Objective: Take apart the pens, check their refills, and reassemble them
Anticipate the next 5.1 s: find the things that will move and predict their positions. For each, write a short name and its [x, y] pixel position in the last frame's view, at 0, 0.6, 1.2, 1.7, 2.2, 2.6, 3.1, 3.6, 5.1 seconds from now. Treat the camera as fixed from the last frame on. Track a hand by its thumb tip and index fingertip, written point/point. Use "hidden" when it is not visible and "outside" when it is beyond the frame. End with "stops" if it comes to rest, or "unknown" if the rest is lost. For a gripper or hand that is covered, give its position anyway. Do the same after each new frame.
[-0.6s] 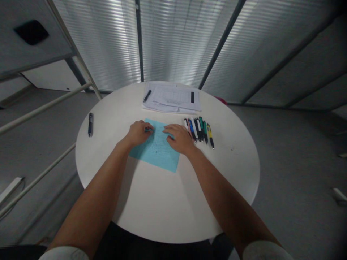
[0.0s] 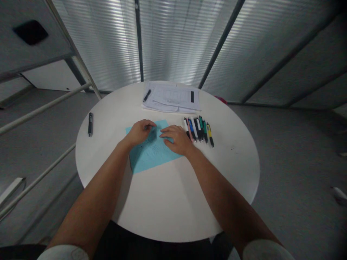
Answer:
black pen barrel: [91, 124] [86, 122] [83, 119] [103, 117] [169, 122] [166, 127] [167, 123] [166, 123] [163, 122]
left hand: [150, 128]/[156, 127] [108, 122]/[101, 116] [104, 125]/[92, 119] [108, 125]/[96, 117] [161, 131]/[159, 126] [158, 127]/[157, 123] [153, 123]/[153, 122] [148, 120]/[150, 119] [151, 120]/[149, 120]
right hand: [164, 140]/[160, 139] [170, 134]/[163, 131] [171, 133]/[164, 133] [171, 134]/[164, 134] [176, 121]/[177, 119] [179, 117]/[177, 123] [182, 115]/[177, 121] [182, 116]/[176, 121] [175, 120]/[178, 121]

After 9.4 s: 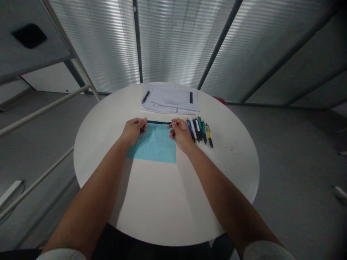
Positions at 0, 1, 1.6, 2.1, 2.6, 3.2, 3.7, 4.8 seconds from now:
black pen barrel: [160, 123] [162, 123] [163, 123] [162, 124] [162, 124] [165, 122] [168, 120] [172, 123]
pen refill: hidden hidden hidden hidden hidden [149, 120] [140, 117] [151, 124]
small pen tip cone: hidden hidden hidden hidden hidden [143, 119] [129, 118] [140, 121]
left hand: [149, 119]/[145, 125] [149, 120]/[147, 124] [149, 120]/[147, 124] [149, 121]/[147, 123] [149, 120]/[146, 123] [143, 118]/[142, 118] [129, 116]/[128, 115] [139, 118]/[138, 118]
right hand: [171, 121]/[173, 121] [174, 120]/[174, 122] [172, 122]/[174, 121] [171, 121]/[173, 124] [172, 120]/[173, 123] [177, 118]/[175, 122] [182, 116]/[178, 121] [180, 119]/[178, 121]

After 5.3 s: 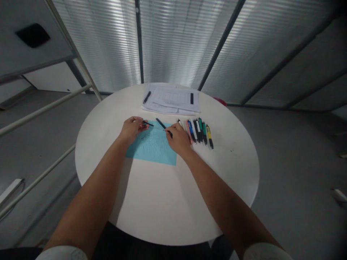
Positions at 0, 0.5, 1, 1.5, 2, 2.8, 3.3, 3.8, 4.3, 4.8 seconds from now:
pen refill: [153, 126] [156, 130] [161, 128] stops
left hand: [143, 119]/[141, 120] [148, 121]/[147, 122] [144, 118]/[142, 120] [153, 123]/[151, 125] [160, 130]/[157, 132] [161, 130]/[157, 133] [155, 126]/[152, 128] unknown
right hand: [168, 132]/[164, 131] [162, 135]/[163, 134] [166, 133]/[165, 133] [164, 132]/[163, 129] [160, 133]/[160, 134] [161, 134]/[161, 137] [161, 135]/[161, 137] [161, 134]/[162, 135] [161, 135]/[162, 134] [171, 126]/[168, 126]

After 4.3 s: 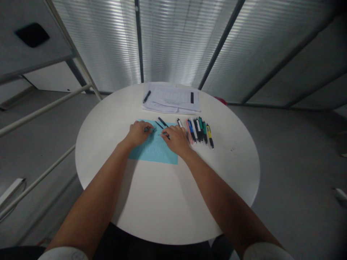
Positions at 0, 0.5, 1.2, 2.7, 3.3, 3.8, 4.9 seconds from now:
left hand: [150, 131]/[154, 129] [139, 126]/[142, 124] stops
right hand: [161, 134]/[162, 134] [171, 126]/[169, 125] [175, 128]/[172, 127] [169, 129]/[170, 129] [174, 126]/[171, 122] [173, 126]/[172, 124] [168, 134]/[168, 133]

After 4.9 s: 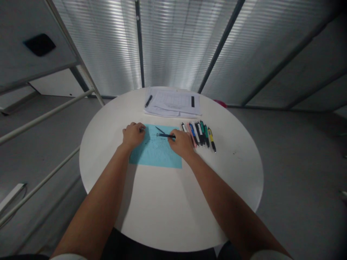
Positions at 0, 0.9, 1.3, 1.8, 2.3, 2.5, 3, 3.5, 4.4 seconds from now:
pen refill: [164, 133] [163, 127] [156, 125] [147, 119] stops
left hand: [143, 130]/[145, 128] [153, 129]/[155, 128] [158, 123]/[158, 127] [148, 115]/[149, 118] [146, 114]/[148, 117] [147, 114]/[148, 117] [146, 114]/[147, 117] [147, 115]/[147, 118] [147, 115]/[146, 120]
right hand: [171, 137]/[170, 136] [170, 132]/[169, 131] [168, 132]/[169, 129] [168, 132]/[167, 128] [167, 133]/[166, 130] stops

